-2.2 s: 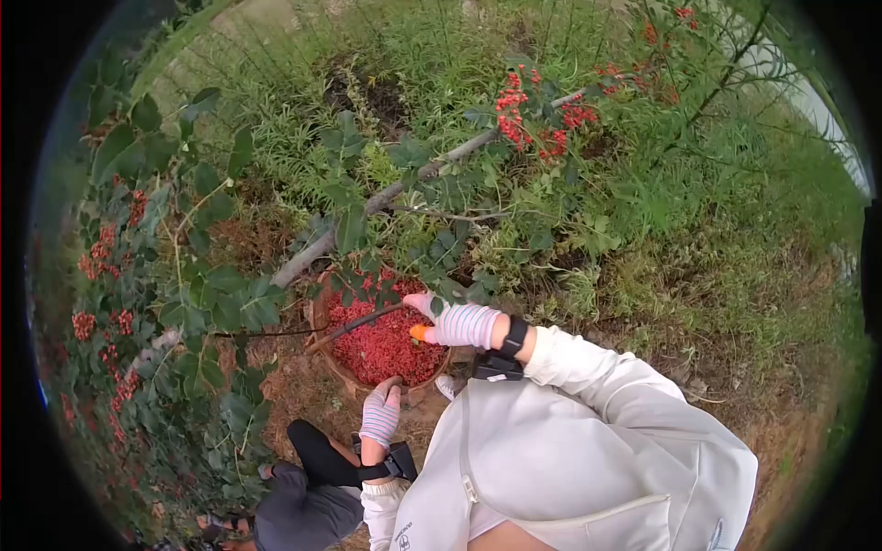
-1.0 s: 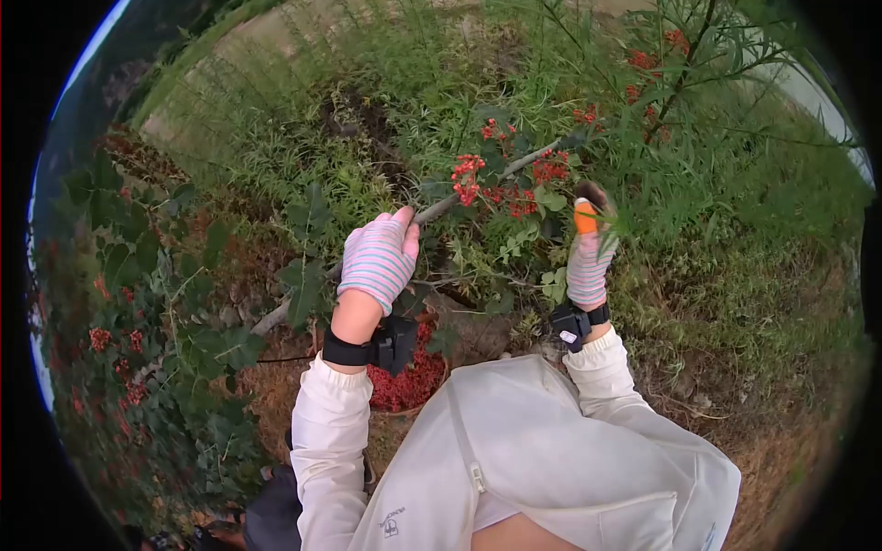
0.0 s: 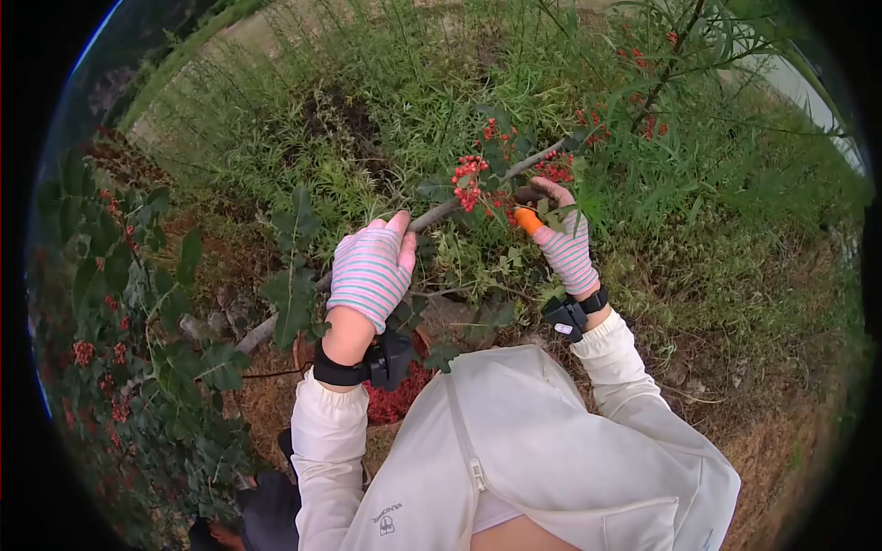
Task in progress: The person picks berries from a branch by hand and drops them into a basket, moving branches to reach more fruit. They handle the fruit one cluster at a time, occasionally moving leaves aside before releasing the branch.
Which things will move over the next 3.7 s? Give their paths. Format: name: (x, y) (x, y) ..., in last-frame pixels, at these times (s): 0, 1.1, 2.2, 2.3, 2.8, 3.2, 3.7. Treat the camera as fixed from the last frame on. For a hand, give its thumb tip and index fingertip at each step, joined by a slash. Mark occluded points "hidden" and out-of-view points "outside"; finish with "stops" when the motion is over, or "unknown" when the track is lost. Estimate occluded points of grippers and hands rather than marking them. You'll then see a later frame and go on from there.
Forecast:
long gray berry branch: (416, 225) (417, 222) (418, 206) (419, 209) (416, 215) stops
small red berry cluster: (517, 209) (548, 222) hidden hidden hidden hidden hidden
red berry sprig: (495, 201) (495, 201) (486, 176) (487, 179) (491, 193) (492, 200) (494, 200)
right hand: (525, 219)/(532, 183) (572, 227)/(568, 208) (523, 198)/(501, 179) (526, 203)/(505, 185) (530, 205)/(510, 190) (532, 204)/(508, 193) (521, 207)/(521, 184)

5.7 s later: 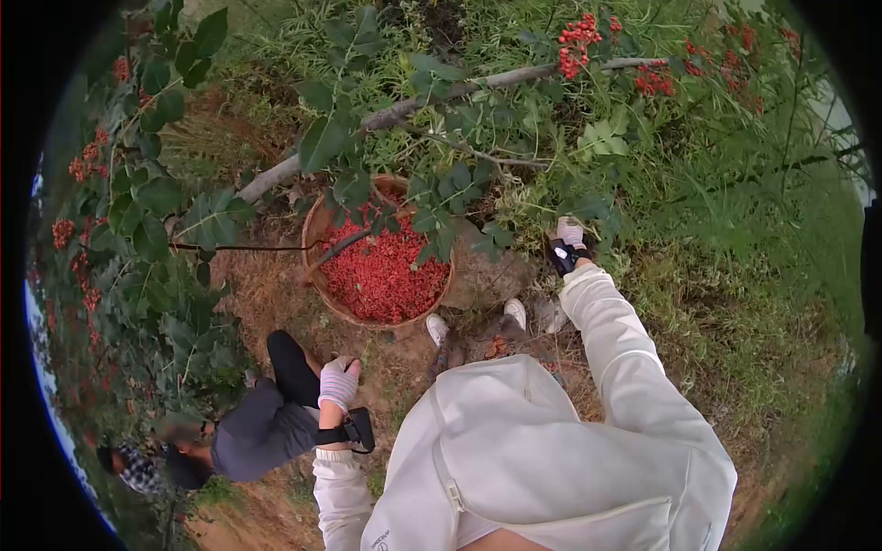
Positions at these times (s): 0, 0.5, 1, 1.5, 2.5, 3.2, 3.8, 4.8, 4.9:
tall green weed: (786, 168) (786, 168) (786, 168) (786, 168) (786, 168) (794, 303) (776, 323) hidden hidden
left hand: (355, 362)/(355, 362) (367, 391)/(368, 393) (379, 385)/(379, 388) (420, 341)/(425, 346) (369, 378)/(365, 374) (410, 396)/(404, 390) (432, 397)/(427, 392) (397, 392)/(397, 389) (393, 392)/(393, 389)
right hand: (552, 228)/(557, 224) (564, 257)/(570, 252) (538, 243)/(535, 233) (450, 321)/(436, 310) (663, 246)/(678, 245) (678, 289)/(682, 291) (683, 280)/(674, 285) (620, 352)/(625, 345) (608, 353)/(613, 348)

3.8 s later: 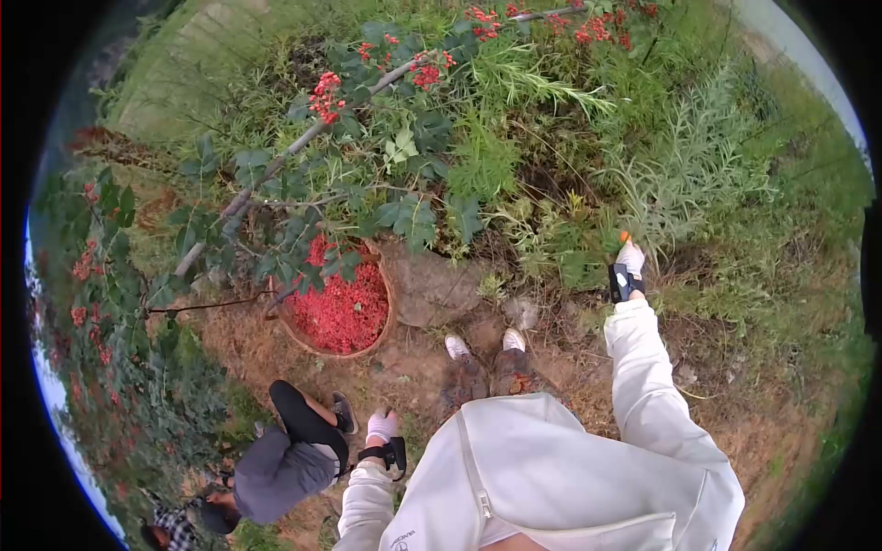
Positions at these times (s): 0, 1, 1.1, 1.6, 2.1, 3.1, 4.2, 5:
long gray berry branch: (283, 157) (283, 157) (283, 157) (283, 157) (283, 157) (283, 157) (279, 165) (299, 127)
left hand: (392, 411)/(390, 408) (363, 411)/(364, 409) (359, 412)/(362, 410) (380, 406)/(379, 406) (423, 299)/(426, 289) (350, 117)/(322, 134) (325, 108)/(310, 103) (316, 89)/(304, 93)
right hand: (626, 240)/(620, 248) (576, 332)/(581, 324) (565, 335)/(571, 329) (584, 399)/(590, 407) (633, 351)/(630, 347) (395, 89)/(377, 72) (462, 131)/(437, 108) (513, 133)/(490, 102)

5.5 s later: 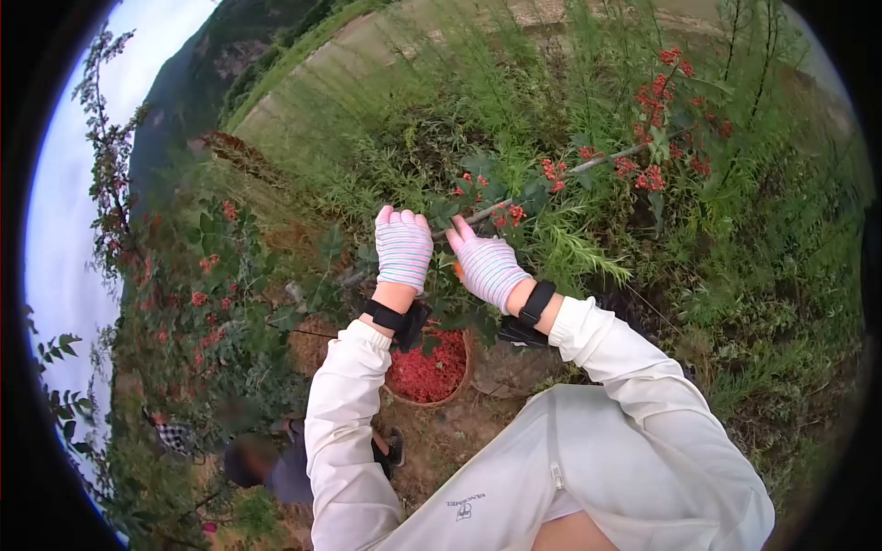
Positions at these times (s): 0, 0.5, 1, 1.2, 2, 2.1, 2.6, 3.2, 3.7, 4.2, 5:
long gray berry branch: (407, 245) (413, 263) (402, 287) (405, 287) (402, 288) (402, 287) (406, 283) (405, 287) (407, 284) stops
large red berry cluster: (405, 212) (380, 198) hidden hidden hidden hidden hidden hidden hidden hidden hidden
tiny red berry cluster: (440, 275) (440, 275) (440, 275) (440, 275) (423, 327) (421, 334) (412, 364) hidden hidden hidden hidden
forked red berry cluster: (471, 183) (471, 183) (471, 183) (471, 183) (471, 183) (471, 183) (471, 183) (471, 183) (471, 183) (471, 183) (477, 232)
left hand: (421, 229)/(415, 222) (375, 201)/(370, 193) (401, 383)/(406, 382) (399, 372)/(398, 376) (429, 282)/(430, 266) (431, 281)/(431, 265) (410, 364)/(410, 359) (444, 273)/(429, 246) (460, 286)/(459, 272) (470, 292)/(460, 277) (473, 293)/(462, 278)
right hand: (467, 267)/(455, 230) (465, 279)/(458, 241) (470, 301)/(464, 262) (469, 301)/(461, 263) (469, 309)/(462, 270) (469, 305)/(463, 269) (467, 301)/(463, 266) (468, 304)/(465, 269) (476, 280)/(472, 266) (487, 235)/(470, 215) (485, 233)/(470, 224)

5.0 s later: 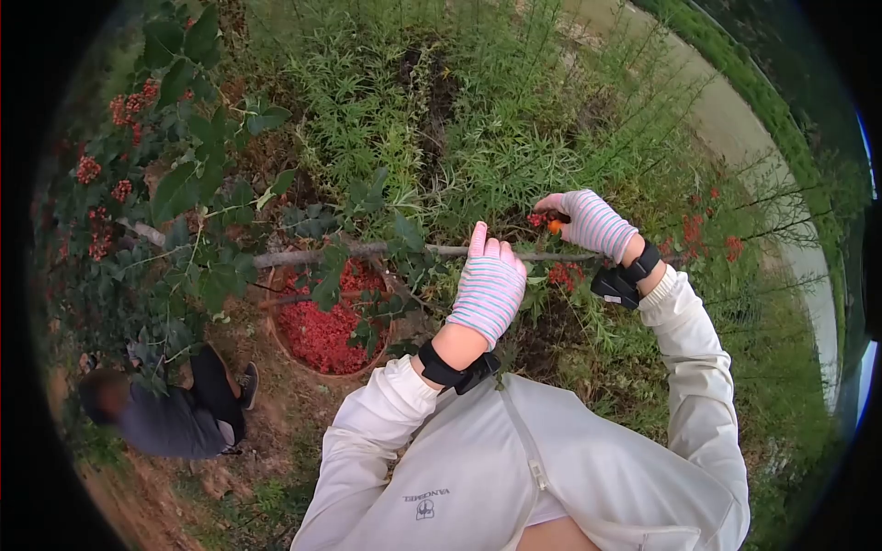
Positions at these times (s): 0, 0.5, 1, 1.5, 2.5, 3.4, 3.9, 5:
long gray berry branch: (427, 248) (428, 254) (448, 236) (460, 228) (447, 229) (448, 219) (447, 232) (443, 240)
forked red berry cluster: (540, 218) (533, 210) (613, 276) (627, 320) hidden hidden hidden hidden
left hand: (513, 284)/(507, 262) (514, 288)/(509, 268) (546, 262)/(529, 241) (559, 225)/(539, 220) (393, 365)/(390, 347) (560, 216)/(552, 206) (556, 230)/(548, 218) (552, 242)/(549, 232)
right hand: (557, 226)/(539, 205) (550, 216)/(547, 205) (647, 280)/(619, 250) (642, 339)/(627, 313) (552, 314)/(534, 292) (597, 264)/(591, 250) (602, 271)/(576, 256) (596, 289)/(573, 271)

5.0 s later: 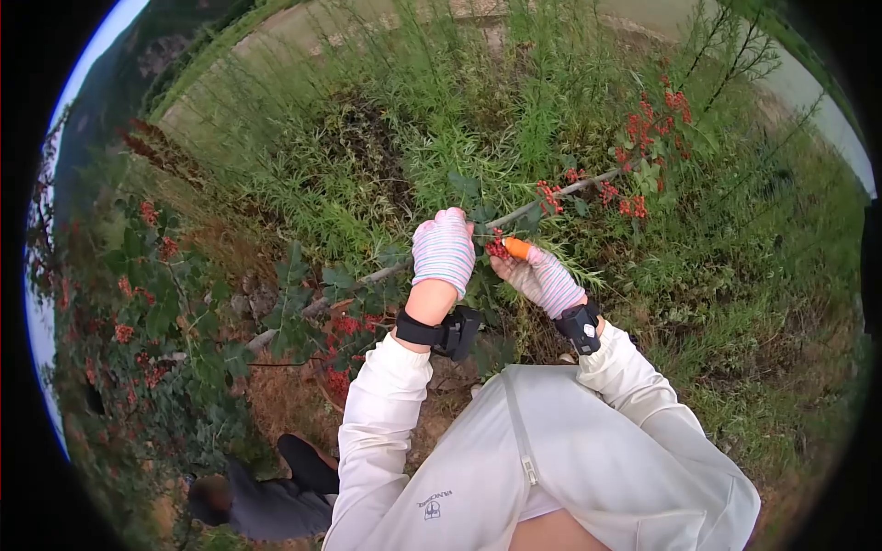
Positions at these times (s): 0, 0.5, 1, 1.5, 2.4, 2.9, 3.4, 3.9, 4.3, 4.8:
long gray berry branch: (382, 273) (380, 272) (379, 271) (389, 276) (383, 250) stops
left hand: (465, 227)/(458, 220) (464, 223)/(458, 218) (483, 238)/(466, 219) (482, 253)/(477, 243) (317, 370)/(302, 345) (352, 376)/(347, 354) (387, 366)/(386, 349) (395, 374)/(394, 358) (401, 422)/(404, 417) (404, 410)/(408, 409)
right hand: (532, 248)/(509, 240) (533, 249)/(506, 240) (521, 246)/(510, 231) (520, 256)/(519, 242) (387, 374)/(384, 368) (480, 200)/(481, 207) (494, 223)/(490, 212) (497, 278)/(491, 278) (373, 374)/(375, 374) (575, 380)/(568, 374)

